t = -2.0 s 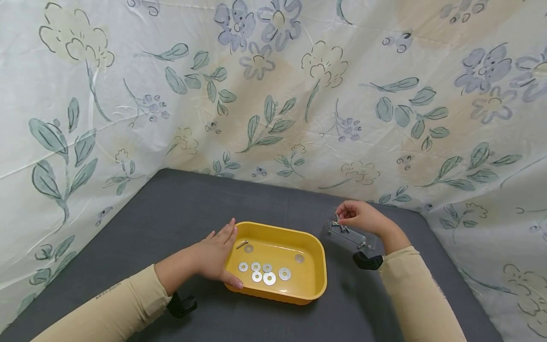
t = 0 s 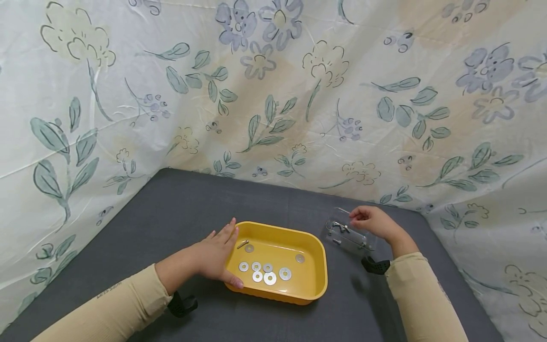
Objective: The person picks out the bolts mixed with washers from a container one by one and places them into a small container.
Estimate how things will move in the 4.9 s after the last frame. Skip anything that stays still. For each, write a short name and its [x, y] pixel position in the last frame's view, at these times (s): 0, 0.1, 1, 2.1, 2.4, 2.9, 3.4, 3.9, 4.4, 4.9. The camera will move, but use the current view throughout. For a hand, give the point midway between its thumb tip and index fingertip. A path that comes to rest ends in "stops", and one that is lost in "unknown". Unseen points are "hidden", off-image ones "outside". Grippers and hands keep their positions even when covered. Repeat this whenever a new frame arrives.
small metal bolt: [242, 244] [242, 244] [242, 244] [242, 244] [242, 244] [242, 244] [242, 244] [246, 252] [253, 255] [255, 257]
right hand: [352, 222] [351, 220] [327, 211] [280, 224] [270, 230] [251, 245] [248, 249] [251, 254] [256, 257] [256, 259]

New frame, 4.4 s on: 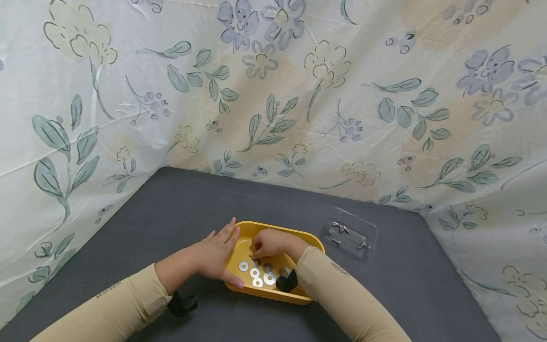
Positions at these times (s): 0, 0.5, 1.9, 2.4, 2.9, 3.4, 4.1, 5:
small metal bolt: [253, 255] [255, 257] [256, 256] [262, 245] [280, 228] [309, 216] [345, 222] [348, 241]
right hand: [256, 257] [256, 258] [257, 259] [262, 247] [282, 231] [312, 219] [347, 223] [360, 228]

